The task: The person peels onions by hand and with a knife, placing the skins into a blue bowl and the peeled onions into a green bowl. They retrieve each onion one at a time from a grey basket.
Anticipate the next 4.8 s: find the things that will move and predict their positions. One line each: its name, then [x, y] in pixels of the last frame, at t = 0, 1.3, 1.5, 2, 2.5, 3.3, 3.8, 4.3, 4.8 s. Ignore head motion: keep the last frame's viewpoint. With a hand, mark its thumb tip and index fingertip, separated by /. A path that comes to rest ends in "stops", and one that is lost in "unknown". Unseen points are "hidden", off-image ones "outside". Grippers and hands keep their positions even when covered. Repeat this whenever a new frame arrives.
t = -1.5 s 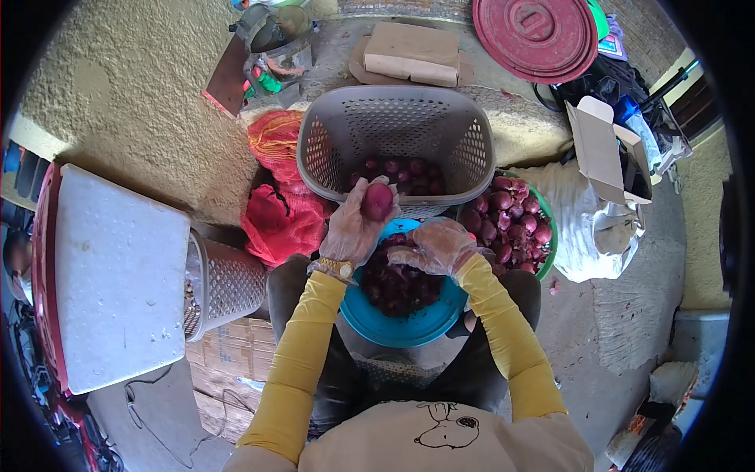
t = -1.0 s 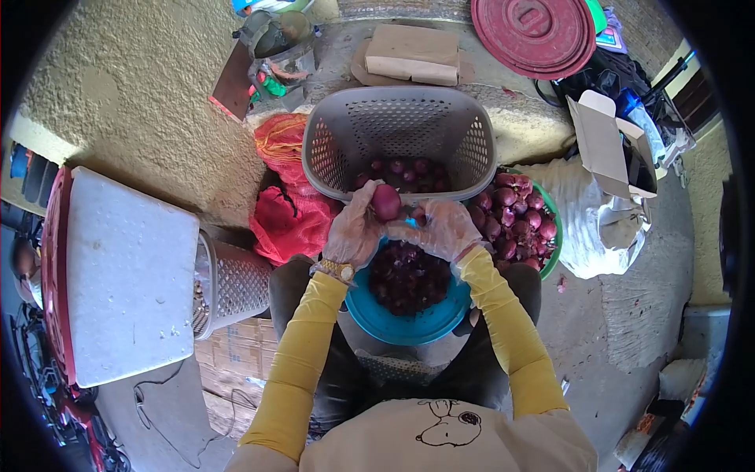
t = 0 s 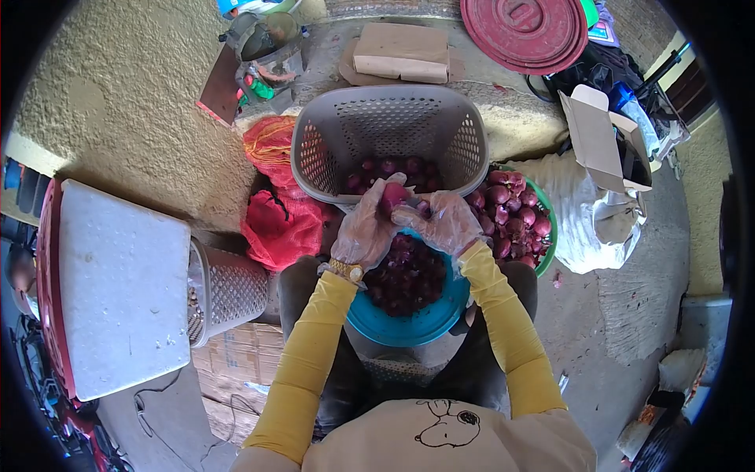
glossy purple onion: [393, 198] [376, 210] [381, 213] [383, 215] [382, 213] [385, 211] [379, 211] stops
left hand: [374, 181]/[400, 179] [361, 189]/[379, 186] [375, 202]/[388, 189] [379, 213]/[394, 189] [378, 202]/[395, 190] [369, 182]/[403, 190] [366, 182]/[392, 186] stops
right hand: [393, 219]/[409, 204] [386, 239]/[398, 201] [386, 241]/[397, 207] [386, 245]/[395, 208] [385, 244]/[395, 206] [387, 241]/[400, 202] [382, 240]/[399, 212] [386, 229]/[397, 212] [385, 233]/[396, 209]

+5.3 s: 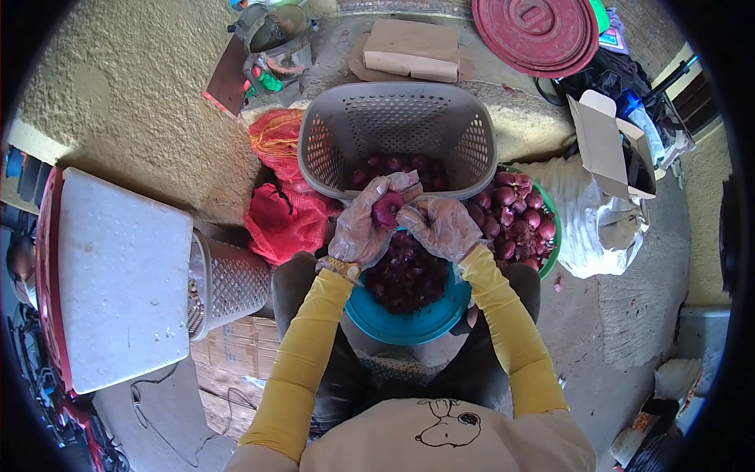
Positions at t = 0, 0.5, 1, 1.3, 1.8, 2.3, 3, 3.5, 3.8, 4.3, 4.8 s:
small red-handled knife: [414, 213] [415, 213] [416, 212] [416, 215] [418, 223] [419, 215] [409, 235] [413, 215] [415, 204] [411, 206] [408, 233]
left hand: [378, 181]/[401, 178] [373, 176]/[400, 177] [375, 177]/[402, 186] [382, 186]/[402, 193] [383, 181]/[408, 189] [380, 183]/[404, 188] [356, 176]/[385, 178] [358, 178]/[373, 177] [366, 179]/[384, 178] [371, 178]/[394, 181] [367, 178]/[386, 182]
right hand: [399, 219]/[405, 210] [400, 236]/[411, 224] [397, 238]/[409, 198] [396, 243]/[406, 198] [395, 245]/[407, 210] [398, 226]/[406, 200] [393, 259]/[409, 238] [400, 273]/[419, 245] [392, 231]/[415, 209] [392, 220]/[402, 202] [391, 245]/[405, 241]

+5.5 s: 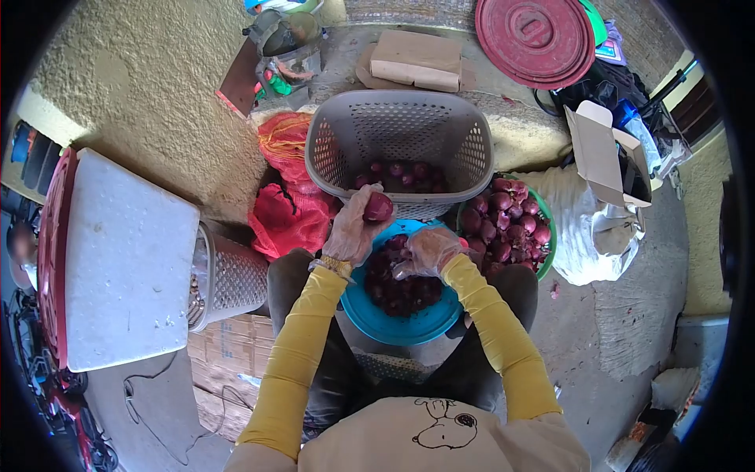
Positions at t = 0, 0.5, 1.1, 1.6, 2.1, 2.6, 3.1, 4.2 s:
glossy purple onion: [377, 208] [370, 247] [384, 240] [383, 240] [385, 239] [369, 237] [367, 236] [378, 238]
left hand: [361, 189]/[377, 190] [346, 223]/[369, 223] [367, 219]/[386, 221] [366, 221]/[387, 224] [370, 222]/[385, 220] [346, 215]/[367, 215] [349, 221]/[359, 217] [368, 227]/[378, 220]
right hand: [396, 273]/[416, 255] [401, 271]/[425, 250] [391, 261]/[415, 240] [386, 257]/[406, 247] [389, 251]/[398, 254] [394, 271]/[420, 270] [398, 268]/[422, 260] [388, 261]/[410, 241]

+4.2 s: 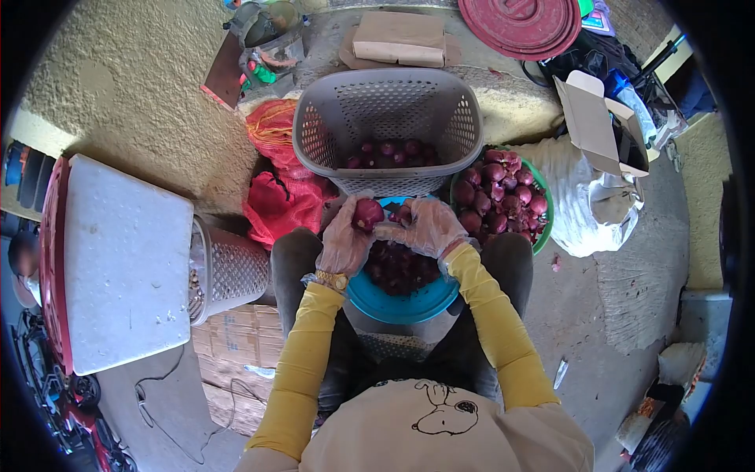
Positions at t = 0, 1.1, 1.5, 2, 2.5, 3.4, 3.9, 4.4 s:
glossy purple onion: [368, 214] [369, 212] [356, 213] [352, 213] [365, 179] hidden hidden hidden
left hand: [357, 203]/[367, 196] [358, 203]/[366, 196] [337, 194]/[355, 191] [326, 193]/[357, 188] [356, 162]/[368, 166] [365, 145]/[377, 143] [367, 146]/[380, 144] [371, 146]/[383, 145]
right hand: [379, 236]/[401, 216] [380, 242]/[400, 238] [395, 243]/[422, 238] [400, 249]/[423, 237] [407, 256]/[425, 249] [507, 175]/[518, 170] [461, 203]/[469, 173] [462, 199]/[473, 173]

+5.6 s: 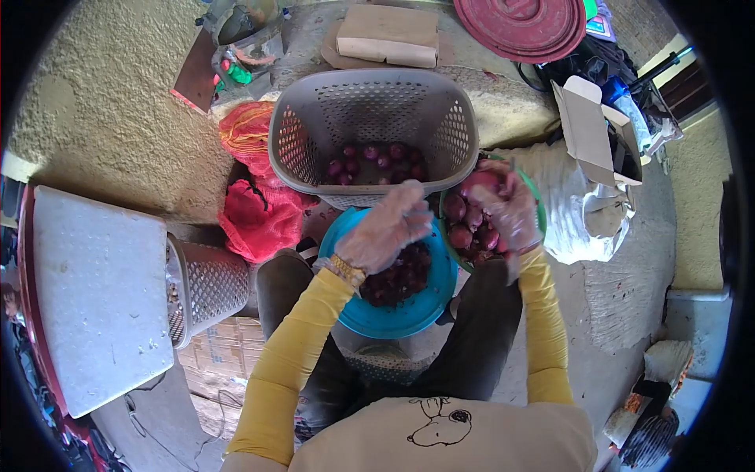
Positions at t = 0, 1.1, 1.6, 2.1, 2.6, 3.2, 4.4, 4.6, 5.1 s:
large red onion with papery skin: [480, 185] [383, 270] [367, 257] [348, 246] [365, 247] [371, 253] [366, 253] [372, 249] [373, 254]
small red-handled knife: hidden [438, 253] [434, 276] [415, 273] [415, 256] [398, 254] [387, 257] stops
left hand: [408, 195]/[420, 190] [400, 293]/[380, 247] [343, 235]/[375, 228] [319, 230]/[344, 223] [328, 223]/[358, 224] [342, 226]/[377, 231] [339, 229]/[361, 237] [350, 228]/[369, 234] [356, 229]/[372, 235]
right hand: [475, 188]/[482, 172] [409, 252]/[422, 256] [435, 240]/[415, 245] [417, 254]/[398, 240] [393, 271]/[406, 250] [371, 283]/[405, 261] [362, 280]/[386, 263] [367, 272]/[389, 261] [368, 281]/[389, 254]

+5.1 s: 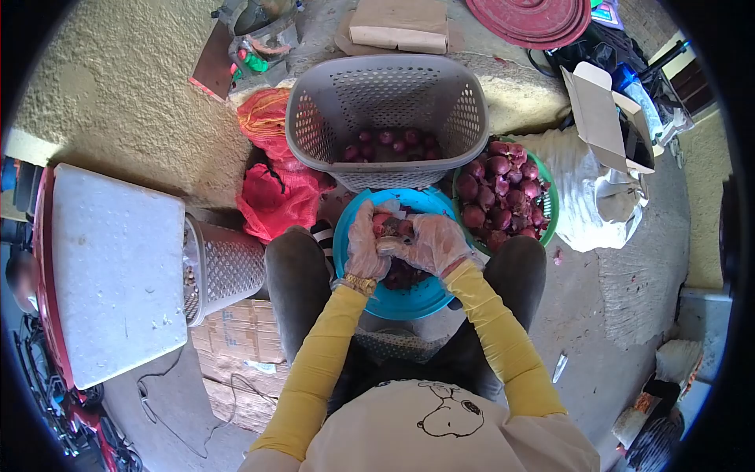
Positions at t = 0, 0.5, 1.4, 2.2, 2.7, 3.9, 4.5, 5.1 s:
large red onion with papery skin: [386, 227] [389, 225] [373, 231] [370, 230] [377, 235] [375, 231] stops
left hand: [370, 202]/[385, 208] [369, 198]/[389, 202] [353, 211]/[365, 206] [345, 207]/[361, 209] [381, 218]/[374, 202] [352, 201]/[371, 205] [344, 206]/[361, 210] [349, 201]/[368, 207]
right hand: [380, 251]/[402, 227] [387, 239]/[408, 232] [370, 248]/[394, 241] [368, 244]/[385, 247] [376, 254]/[401, 241] [376, 237]/[392, 242] [367, 243]/[387, 246] [368, 244]/[386, 243]

